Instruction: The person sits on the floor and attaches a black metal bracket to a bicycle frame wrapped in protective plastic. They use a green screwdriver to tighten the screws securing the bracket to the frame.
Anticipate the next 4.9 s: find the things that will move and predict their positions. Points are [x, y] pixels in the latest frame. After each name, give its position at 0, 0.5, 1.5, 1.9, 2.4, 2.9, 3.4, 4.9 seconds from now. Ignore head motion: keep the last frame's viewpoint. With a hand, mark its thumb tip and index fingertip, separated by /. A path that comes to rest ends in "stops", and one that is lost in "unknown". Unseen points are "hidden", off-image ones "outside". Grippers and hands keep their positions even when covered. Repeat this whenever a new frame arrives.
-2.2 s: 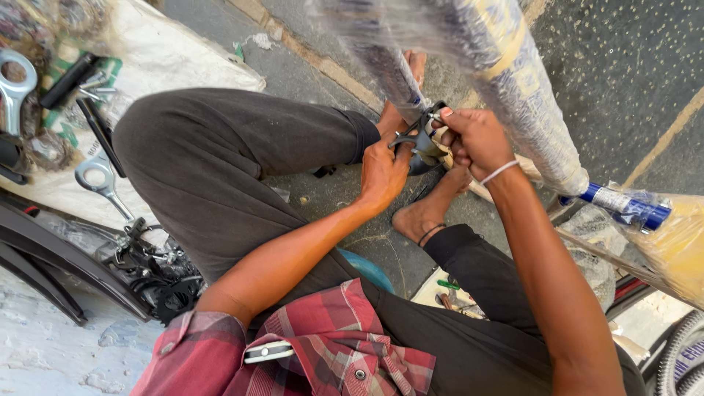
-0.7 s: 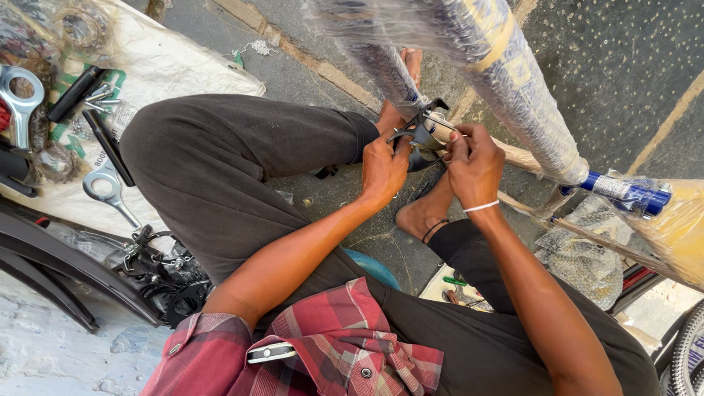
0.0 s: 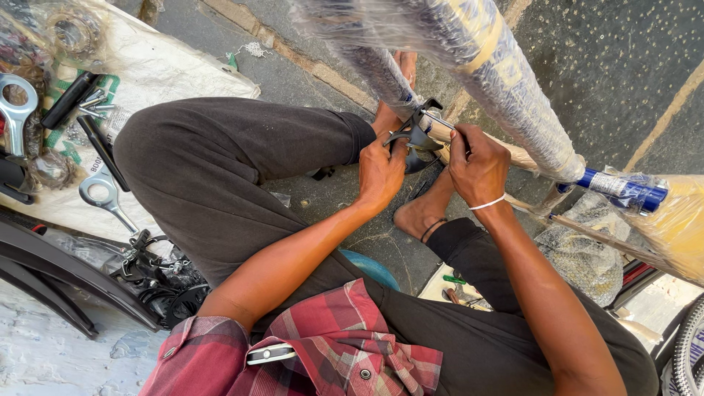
black metal bracket: [415, 129] [415, 129] [410, 129] [408, 130] [401, 130] stops
green screwdriver: [445, 124] [444, 130] [429, 170] [430, 161] [431, 148] [434, 125] [435, 124] [423, 122]
right hand: [455, 133]/[457, 131] [450, 139]/[450, 132] [412, 179]/[418, 172] [415, 166]/[422, 161] [436, 152]/[436, 153] [446, 128]/[443, 126] [447, 139]/[449, 129] [431, 136]/[431, 135]

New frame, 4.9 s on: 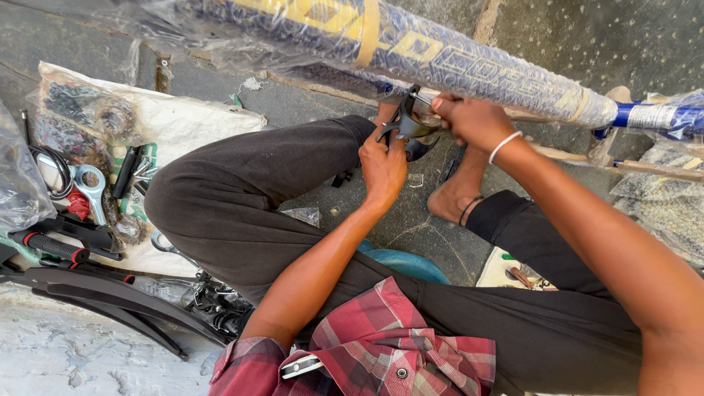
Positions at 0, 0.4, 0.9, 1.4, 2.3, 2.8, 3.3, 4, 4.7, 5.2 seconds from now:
right hand: [441, 113]/[442, 112] [451, 112]/[446, 100] [432, 103]/[438, 99] [445, 107]/[457, 108] [465, 127]/[449, 96] [456, 92]/[454, 99] [455, 110]/[456, 84] [447, 116]/[449, 88] [450, 105]/[441, 115] [444, 120]/[444, 98]

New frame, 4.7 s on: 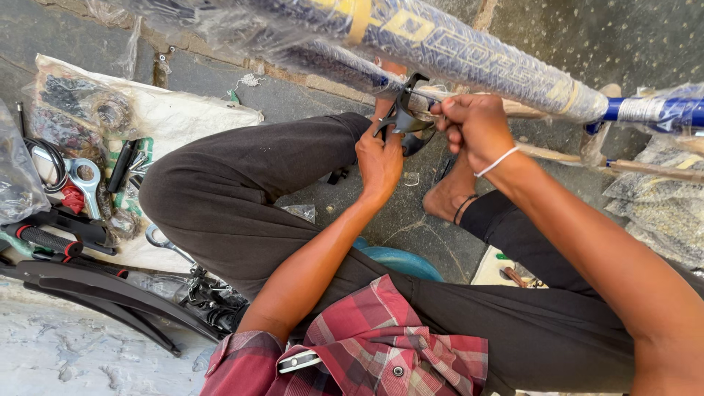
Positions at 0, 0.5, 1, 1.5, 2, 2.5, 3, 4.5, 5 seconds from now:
right hand: [446, 101]/[437, 111] [439, 114]/[439, 92] [460, 105]/[447, 79] [450, 109]/[433, 84] [446, 89]/[440, 89] [461, 101]/[448, 82] [442, 97]/[442, 97] [452, 115]/[443, 87] [438, 119]/[431, 96]

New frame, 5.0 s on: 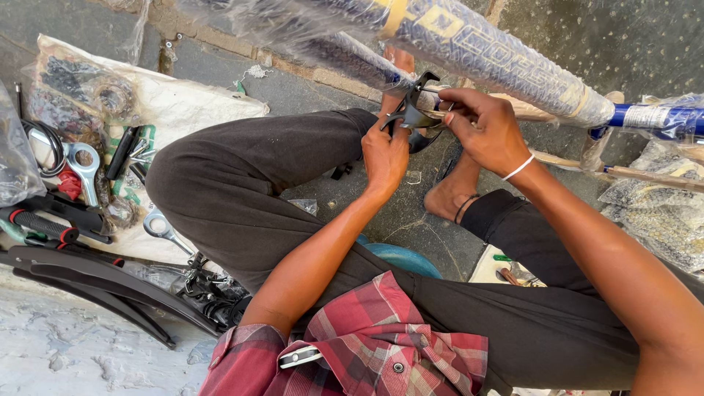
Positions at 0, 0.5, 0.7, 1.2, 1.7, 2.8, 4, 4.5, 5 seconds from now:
black metal bracket: [410, 108] [410, 108] [410, 107] [405, 108] [403, 106] [417, 74] [413, 69] [414, 69] [419, 66]
green screwdriver: [436, 98] [440, 97] [435, 103] [437, 113] hidden hidden hidden hidden hidden
left hand: [402, 119]/[403, 130] [404, 121]/[403, 131] [404, 119]/[402, 134] [399, 120]/[388, 114] [391, 123]/[383, 104] [403, 103]/[396, 82] [398, 93]/[394, 81] [393, 90]/[381, 85] [391, 86]/[364, 54]
right hand: [448, 117]/[442, 94] [454, 85]/[445, 94] [446, 104]/[444, 95] [440, 118]/[443, 112] [430, 131]/[429, 122] [409, 85]/[413, 84] [409, 81]/[410, 78] [405, 78]/[408, 77] [407, 75]/[413, 77]

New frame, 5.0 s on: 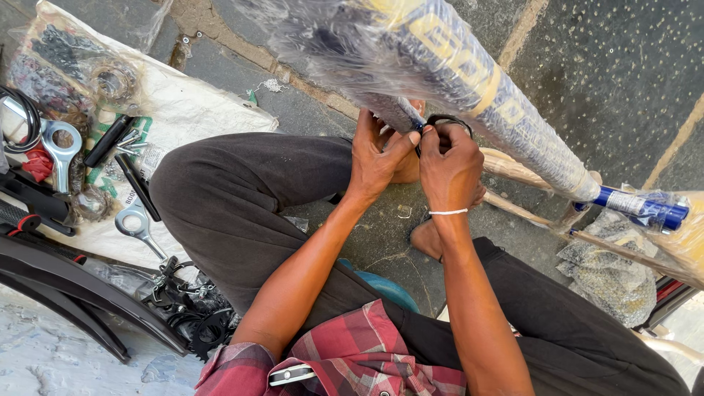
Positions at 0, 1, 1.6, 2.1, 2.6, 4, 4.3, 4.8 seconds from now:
black metal bracket: [440, 123] [440, 124] [447, 137] [437, 140] [423, 135] [424, 154] [415, 147] [411, 149]
left hand: [413, 137]/[390, 101] [415, 132]/[397, 100] [423, 149]/[425, 136] [418, 156]/[419, 144] [410, 142]/[406, 137] [406, 135]/[405, 139] stops
right hand: [429, 129]/[432, 130] [431, 129]/[433, 127] [431, 145]/[436, 139] [427, 145]/[430, 143] [430, 142]/[432, 134] [475, 177]/[480, 171] [437, 152]/[434, 147] [424, 139]/[420, 146]

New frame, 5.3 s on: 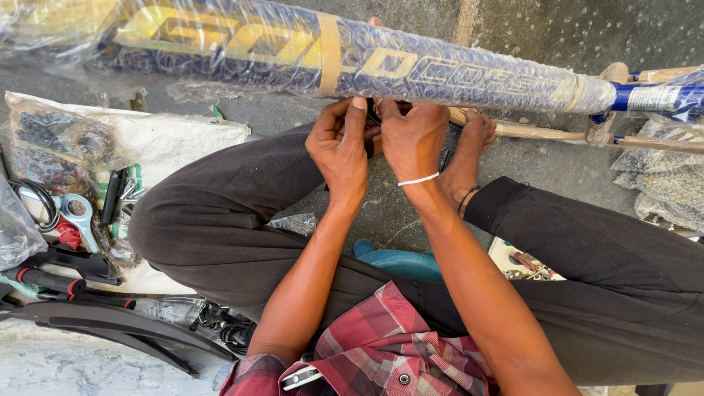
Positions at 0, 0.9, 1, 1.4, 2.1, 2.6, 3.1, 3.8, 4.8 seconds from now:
black metal bracket: [374, 110] [373, 108] [372, 107] [374, 108] [387, 101] [386, 86] [418, 128] [403, 69] [405, 74]
plastic-wrapped blue bicycle frame: [440, 73] [440, 73] [440, 73] [440, 73] [440, 73] [440, 73] [451, 66] [454, 70] [460, 65]
left hand: [355, 103]/[361, 101] [356, 105]/[364, 102] [356, 105]/[363, 104] [357, 106]/[364, 101] [374, 104]/[373, 94] [373, 101]/[375, 96] [366, 106]/[350, 87] [368, 86]/[350, 65] [369, 86]/[358, 72]
right hand: [383, 94]/[388, 106] [382, 94]/[389, 118] [381, 92]/[389, 120] [388, 92]/[399, 111] [388, 85]/[395, 83] [383, 85]/[391, 85] [400, 106]/[414, 91] [397, 103]/[408, 91] [407, 114]/[411, 111]

